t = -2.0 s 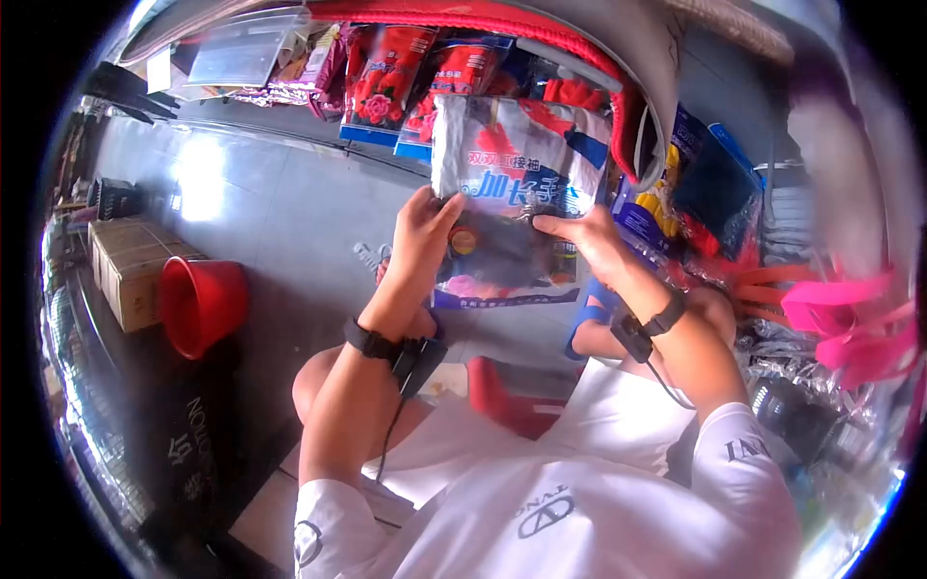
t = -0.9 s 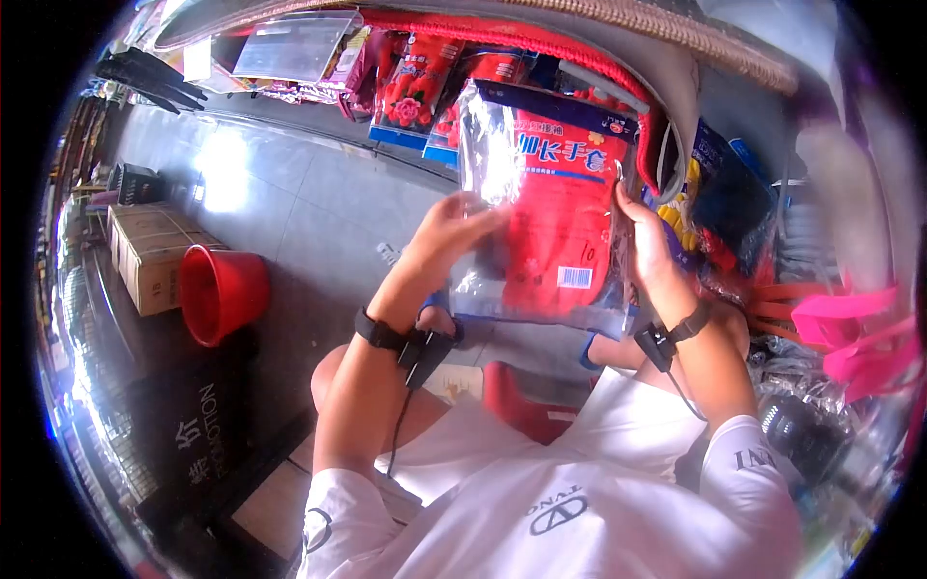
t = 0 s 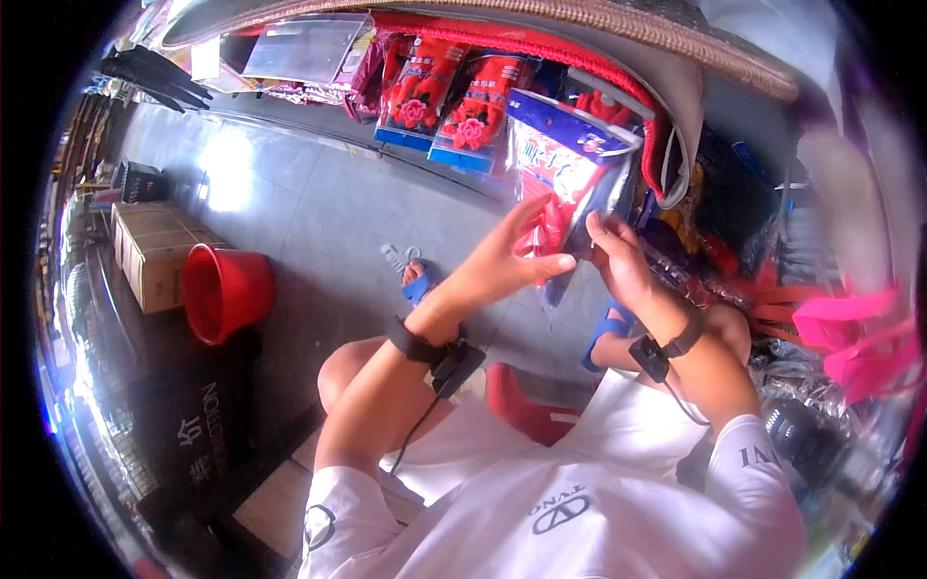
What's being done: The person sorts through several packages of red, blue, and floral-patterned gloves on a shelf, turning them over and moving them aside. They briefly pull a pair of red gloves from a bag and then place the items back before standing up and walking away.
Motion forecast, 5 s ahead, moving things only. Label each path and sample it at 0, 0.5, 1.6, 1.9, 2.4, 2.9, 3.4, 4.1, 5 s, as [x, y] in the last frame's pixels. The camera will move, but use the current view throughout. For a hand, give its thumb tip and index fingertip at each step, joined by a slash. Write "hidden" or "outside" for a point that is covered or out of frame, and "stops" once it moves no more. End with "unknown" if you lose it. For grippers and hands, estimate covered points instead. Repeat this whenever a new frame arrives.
printed glove package with purple header: [568, 188] [547, 217] [467, 307] [491, 308] [509, 317] stops
red glove package with blue header: [733, 200] [733, 200] [733, 200] [733, 200] [739, 208] [738, 214] [675, 226] [528, 213] [549, 260]
left hand: [564, 264]/[543, 195] [505, 209]/[507, 201] [376, 207]/[358, 192] [392, 209]/[375, 192] [458, 201]/[441, 179] [435, 205]/[414, 187] [503, 229]/[480, 215] [498, 217]/[488, 199] [531, 253]/[515, 237]
right hand: [593, 212]/[573, 205] [600, 210]/[597, 196] [516, 303]/[519, 294] [527, 325]/[532, 326] [694, 233]/[705, 225] [707, 243]/[722, 226] [721, 239]/[721, 216] [641, 210]/[611, 212] [577, 270]/[577, 256]

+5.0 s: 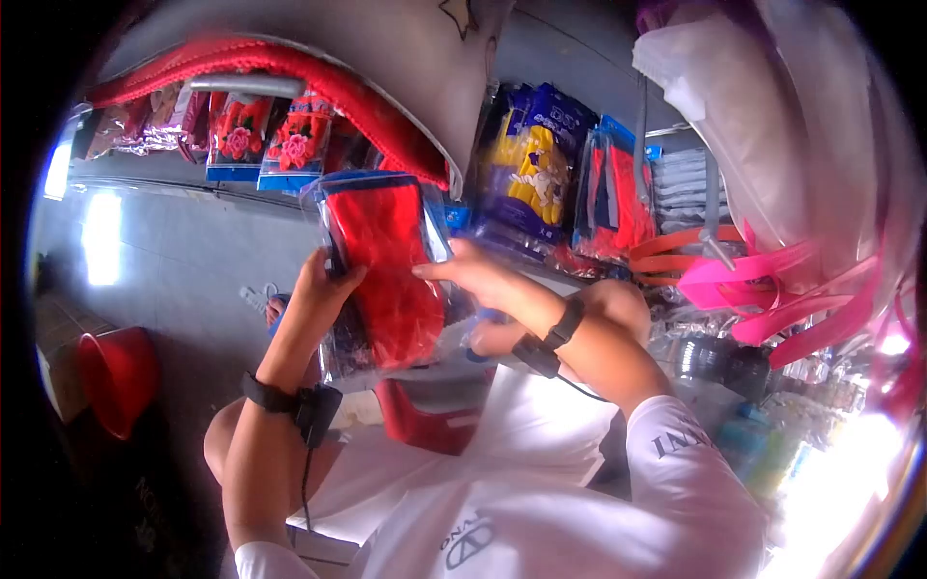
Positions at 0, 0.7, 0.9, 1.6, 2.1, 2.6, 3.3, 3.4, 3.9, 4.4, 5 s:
red glove package with blue header: [384, 272] [348, 196] [359, 196] [383, 244] [341, 290] [343, 274] [370, 292] [348, 287] [368, 296] [363, 299] [352, 283]
left hand: [362, 269]/[346, 254] [333, 232]/[338, 227] [262, 217]/[265, 207] [320, 276]/[322, 212] [283, 228]/[299, 229] [325, 249]/[321, 231] [368, 271]/[369, 264] [358, 263]/[366, 261] [337, 276]/[349, 262] [322, 274]/[333, 270] [321, 275]/[330, 259]
right hand: [417, 275]/[417, 259] [411, 250]/[417, 254] [442, 206]/[442, 208] [458, 215]/[445, 210] [429, 202]/[414, 212] [410, 246]/[398, 232] [373, 311]/[367, 309] [354, 334]/[349, 314] [397, 246]/[402, 246] [400, 258]/[397, 262] [399, 258]/[398, 244]

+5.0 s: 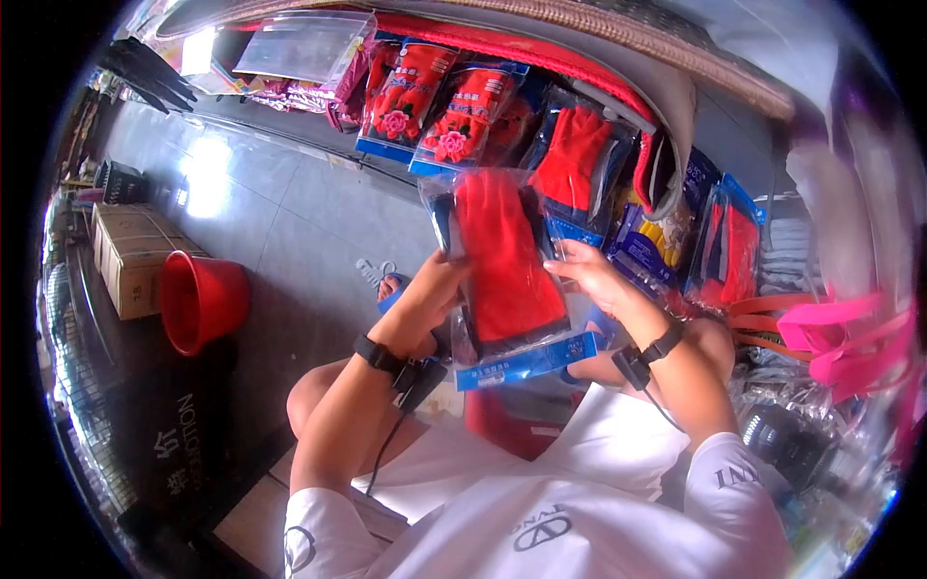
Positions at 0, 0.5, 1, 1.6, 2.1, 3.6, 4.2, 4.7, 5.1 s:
red glove package with blue header: [504, 275] [501, 262] [518, 257] [560, 209] [494, 254] [401, 278] stops
red glove package with blue header: [575, 164] [575, 164] [575, 164] [575, 164] [575, 164] [575, 164] [506, 163] [476, 208] [414, 384]
left hand: [475, 261]/[482, 250] [475, 258]/[482, 245] [481, 274]/[489, 252] [408, 212]/[411, 189] [471, 249]/[471, 215] [516, 293]/[510, 276] [483, 274]/[477, 248] [459, 282]/[448, 252] [465, 293]/[453, 262]
right hand: [548, 264]/[545, 252] [549, 261]/[547, 249] [550, 256]/[547, 245] [582, 226]/[594, 239] [539, 281]/[539, 285] [488, 266]/[487, 262] [566, 195]/[595, 204] [584, 237]/[589, 233] [569, 338]/[567, 323]

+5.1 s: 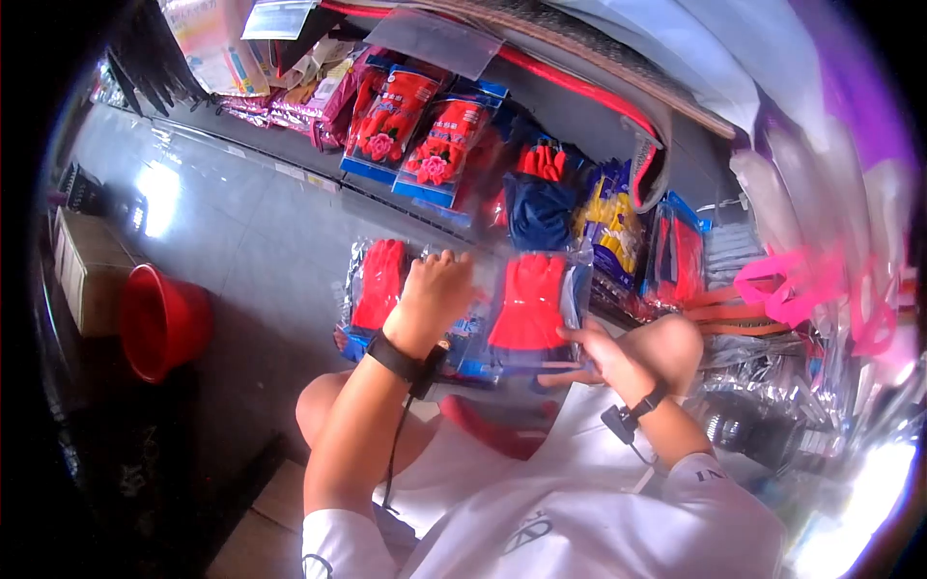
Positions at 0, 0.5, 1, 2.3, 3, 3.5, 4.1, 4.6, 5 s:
red glove package with blue header: [529, 311] [567, 345] [554, 338] [558, 341] [548, 319] [536, 336] [542, 338] [545, 304] [545, 353]
left hand: [473, 292]/[461, 265] [567, 337]/[539, 315] [527, 331]/[535, 317] [502, 304]/[497, 287] [537, 331]/[535, 312] [504, 302]/[511, 294] [502, 319]/[503, 288] [491, 313]/[495, 291] [492, 300]/[505, 276]
right hand: [561, 329]/[554, 319] [563, 366]/[569, 358] [546, 372]/[552, 351] [594, 343]/[603, 354] [529, 360]/[535, 355] [602, 311]/[598, 300] [605, 316]/[601, 301] [589, 322]/[590, 312] [617, 320]/[617, 304]

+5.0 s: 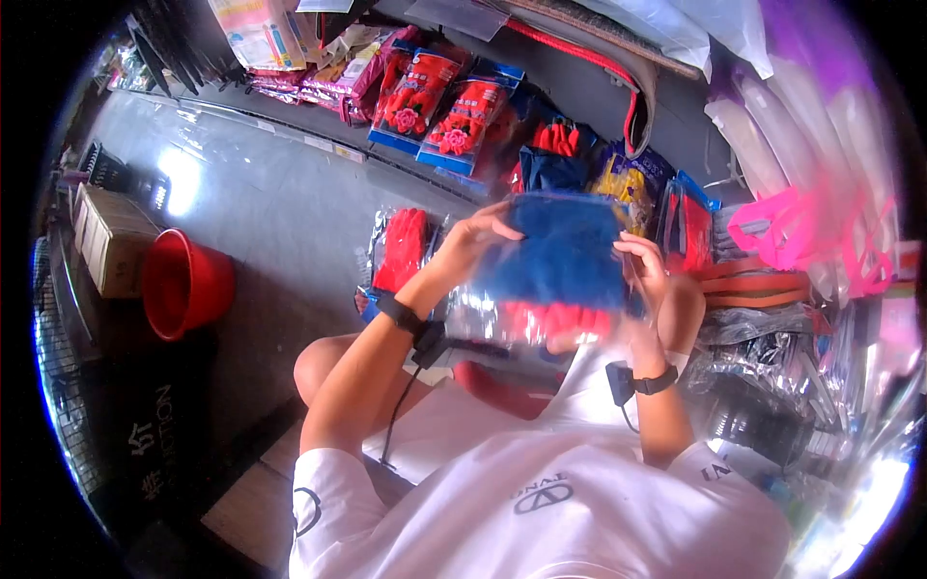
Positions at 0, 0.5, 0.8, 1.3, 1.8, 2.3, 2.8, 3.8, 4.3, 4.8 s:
red glove package with blue header: [550, 272] [553, 250] [544, 236] [533, 224] [531, 197] [467, 224] [503, 242] [450, 242] [389, 247] [402, 259]
left hand: [506, 240]/[517, 219] [501, 226]/[502, 219] [503, 233]/[492, 217] [497, 246]/[482, 227] [493, 241]/[474, 214] [483, 235]/[474, 224] [494, 244]/[486, 224] [493, 229]/[494, 197] [490, 230]/[496, 197] [503, 236]/[500, 218]
right hand: [620, 260]/[619, 246] [623, 253]/[635, 229] [608, 254]/[598, 249] [553, 257]/[565, 228] [554, 231]/[570, 203] [525, 231]/[515, 218] [535, 221]/[522, 208] [472, 251]/[471, 240] [399, 240]/[398, 235] [471, 255]/[468, 254]

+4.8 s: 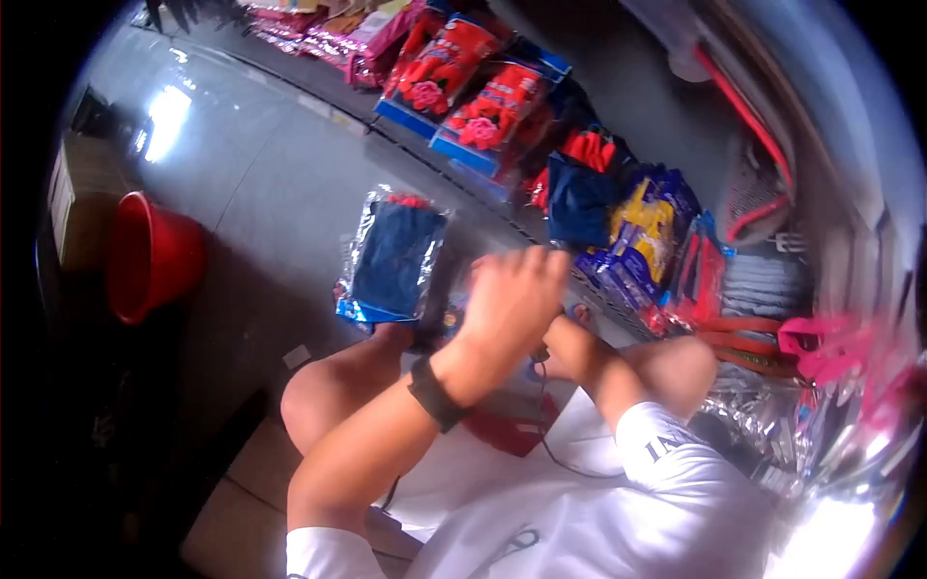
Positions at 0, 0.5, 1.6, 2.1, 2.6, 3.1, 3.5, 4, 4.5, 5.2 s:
red rubber gloves with blue sleeves: [582, 188] [602, 194] [688, 368] [734, 451] [598, 329] [630, 427] [651, 483] [667, 478] [691, 438] [624, 481]
left hand: [547, 292]/[546, 269] [523, 305]/[515, 278] [577, 342]/[561, 332] [588, 322]/[600, 348] [544, 243]/[537, 228] [568, 327]/[589, 307] [585, 353]/[593, 315] [559, 366]/[566, 349] [546, 330]/[530, 329] [553, 313]/[561, 308]
right hand: [476, 269]/[473, 267] [546, 229]/[567, 217] [693, 305]/[686, 306] [708, 357]/[710, 339] [609, 339]/[607, 331] [628, 301]/[615, 289] [629, 309]/[621, 297] [622, 308]/[588, 303] [628, 324]/[628, 309] [596, 342]/[621, 303]

